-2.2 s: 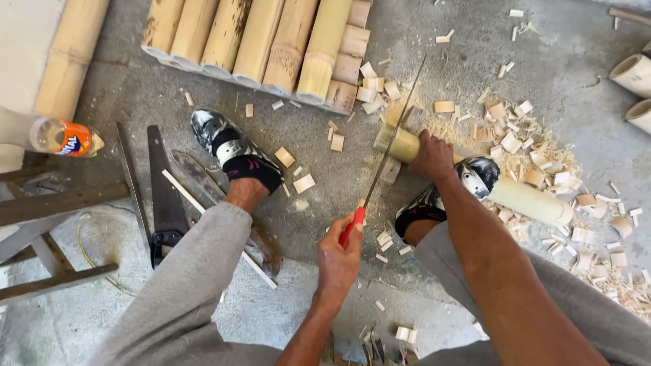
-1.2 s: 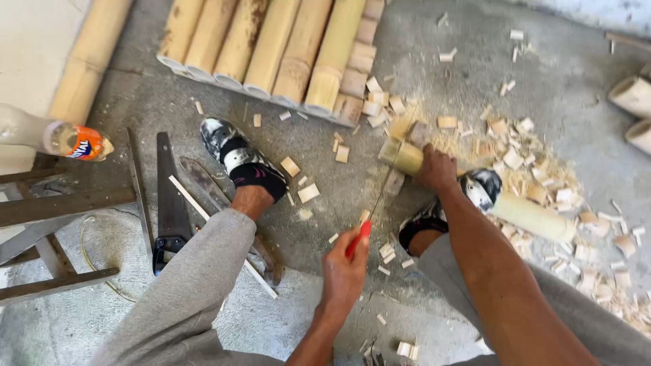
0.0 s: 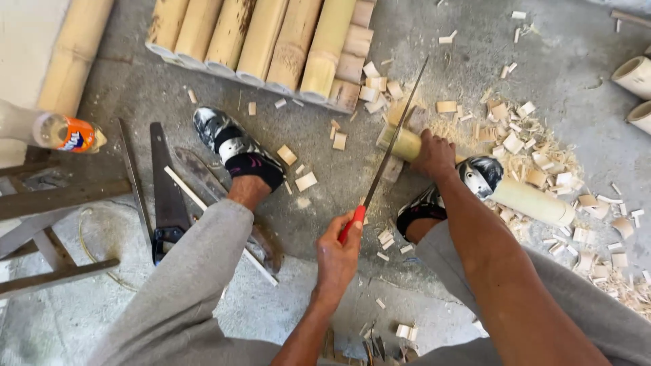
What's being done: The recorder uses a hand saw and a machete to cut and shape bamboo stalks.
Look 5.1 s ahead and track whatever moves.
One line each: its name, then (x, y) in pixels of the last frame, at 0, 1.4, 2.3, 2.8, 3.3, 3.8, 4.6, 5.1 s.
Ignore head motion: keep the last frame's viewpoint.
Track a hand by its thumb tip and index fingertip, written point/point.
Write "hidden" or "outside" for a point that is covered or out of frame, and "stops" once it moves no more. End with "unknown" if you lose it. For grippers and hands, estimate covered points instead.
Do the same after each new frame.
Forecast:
red-handled hand saw: (384, 163) (375, 191) (356, 231) (363, 195) (331, 187) (350, 199) (364, 206) (351, 244)
left hand: (358, 227)/(355, 216) (347, 265)/(343, 255) (335, 291)/(330, 278) (337, 262)/(332, 244) (300, 276)/(294, 258) (318, 278)/(315, 262) (332, 274)/(330, 261) (321, 313)/(317, 299)

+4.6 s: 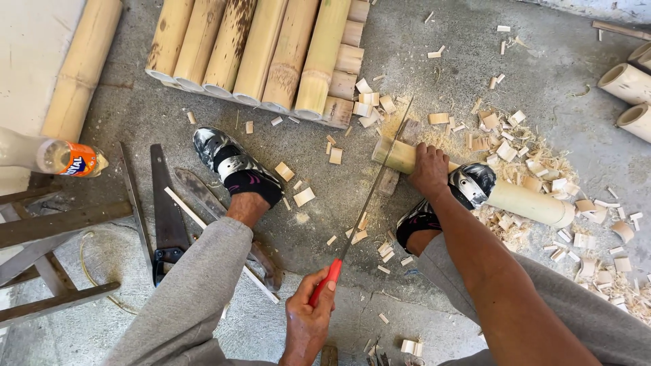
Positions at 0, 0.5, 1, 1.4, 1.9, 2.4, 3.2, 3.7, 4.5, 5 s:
red-handled hand saw: (361, 216) (350, 254) (349, 254) (360, 235) (369, 216) (378, 196) (350, 208) (358, 215) (363, 227) (356, 247)
left hand: (331, 283)/(330, 270) (321, 324)/(317, 310) (323, 322)/(320, 308) (334, 302)/(332, 288) (346, 276)/(343, 264) (357, 263)/(354, 251) (321, 296)/(315, 278) (332, 297)/(325, 279) (339, 304)/(332, 287) (331, 322)/(324, 306)
right hand: (416, 174)/(422, 151) (414, 180)/(421, 154) (412, 180)/(421, 153) (413, 182)/(421, 154) (413, 174)/(421, 149) (410, 179)/(420, 149) (403, 180)/(419, 150) (401, 180)/(417, 153) (393, 153)/(411, 152) (393, 152)/(412, 151)

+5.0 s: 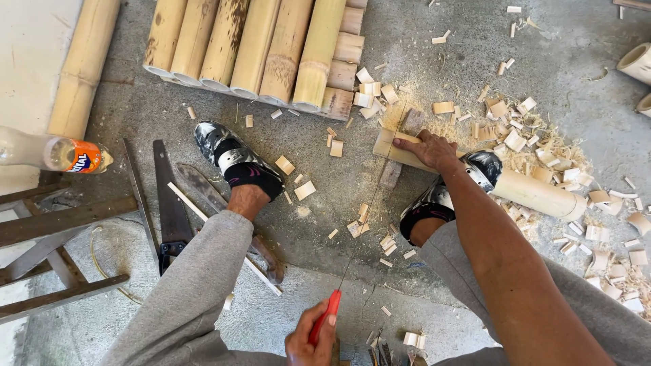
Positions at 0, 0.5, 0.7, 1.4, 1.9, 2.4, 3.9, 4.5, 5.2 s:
red-handled hand saw: (356, 242) (355, 241) (373, 192) (381, 171) (355, 235) (358, 226) (376, 170) (363, 208) (354, 227)
left hand: (331, 317)/(324, 301) (329, 315)/(324, 301) (348, 258)/(346, 246) (358, 234)/(354, 224) (334, 301)/(330, 289) (334, 290)/(331, 277) (348, 247)/(346, 238) (337, 272)/(335, 261) (325, 290)/(323, 278)
right hand: (395, 143)/(416, 141) (394, 144)/(415, 141) (395, 144)/(416, 141) (396, 142)/(418, 140) (411, 174)/(424, 142) (412, 167)/(424, 139) (413, 164)/(425, 138) (411, 170)/(426, 141) (413, 169)/(427, 141)

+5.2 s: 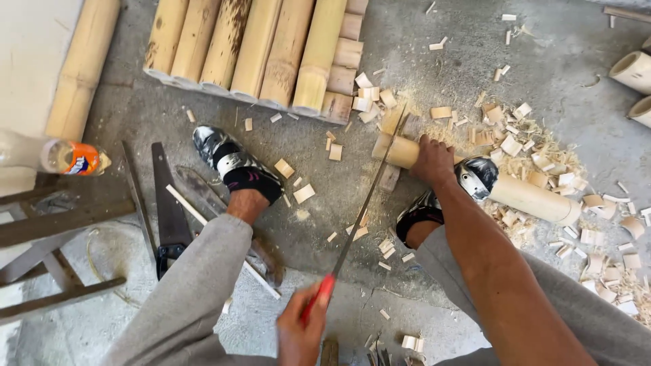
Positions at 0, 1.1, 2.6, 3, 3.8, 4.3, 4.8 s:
red-handled hand saw: (354, 230) (375, 193) (377, 175) (360, 220) (373, 176) (352, 241) (354, 230)
pale bamboo stalk: (501, 188) (504, 189) (506, 198) (503, 200) (501, 202) (506, 201) (506, 199)
left hand: (325, 292)/(323, 280) (343, 269)/(342, 260) (350, 248)/(350, 242) (332, 289)/(331, 278) (349, 230)/(350, 226) (326, 306)/(323, 295) (332, 287)/(331, 276)

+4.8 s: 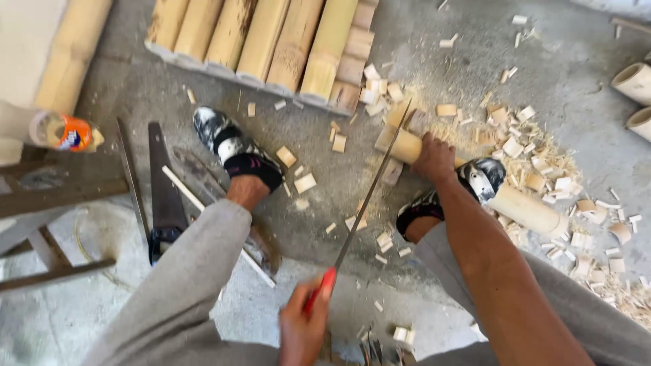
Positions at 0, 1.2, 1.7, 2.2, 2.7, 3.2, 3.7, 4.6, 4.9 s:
red-handled hand saw: (356, 224) (381, 168) (365, 223) (361, 232) (360, 237) (360, 237) (358, 243) (375, 197) (381, 194)
left hand: (332, 280)/(331, 269) (353, 231)/(352, 223) (341, 289)/(338, 277) (338, 291)/(335, 280) (337, 302)/(335, 287) (334, 308)/(331, 297) (333, 311)/(329, 298) (346, 275)/(343, 264) (350, 270)/(347, 260)

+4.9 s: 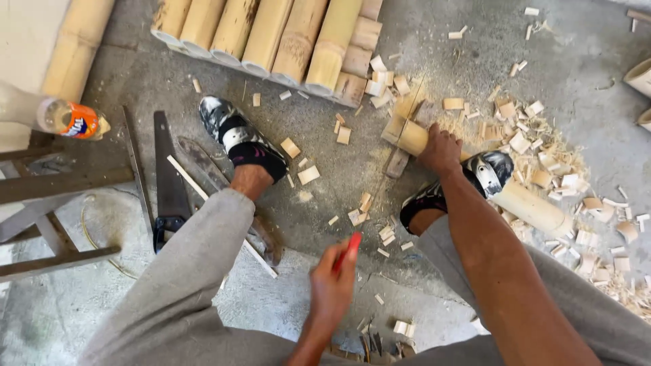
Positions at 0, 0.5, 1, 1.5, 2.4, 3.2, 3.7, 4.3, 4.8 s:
red-handled hand saw: (380, 189) (358, 186) (355, 198) (366, 208) (356, 238) (384, 178) (396, 157) (84, 118) (191, 172)
pale bamboo stalk: (510, 196) (516, 195) (513, 187) (514, 187) (516, 198) (510, 197) (511, 199) (500, 181) (500, 181)
left hand: (348, 264)/(345, 255) (321, 277)/(317, 258) (319, 280)/(315, 263) (332, 279)/(331, 266) (328, 302)/(325, 289) (349, 249)/(349, 237) (364, 219)/(361, 208) (61, 330)/(41, 296) (188, 240)/(179, 225)
right hand: (417, 164)/(432, 135) (427, 164)/(435, 136) (418, 160)/(405, 135) (423, 164)/(432, 137) (420, 168)/(433, 137) (421, 164)/(434, 135) (426, 166)/(436, 137) (461, 119)/(467, 119) (516, 104)/(524, 109)

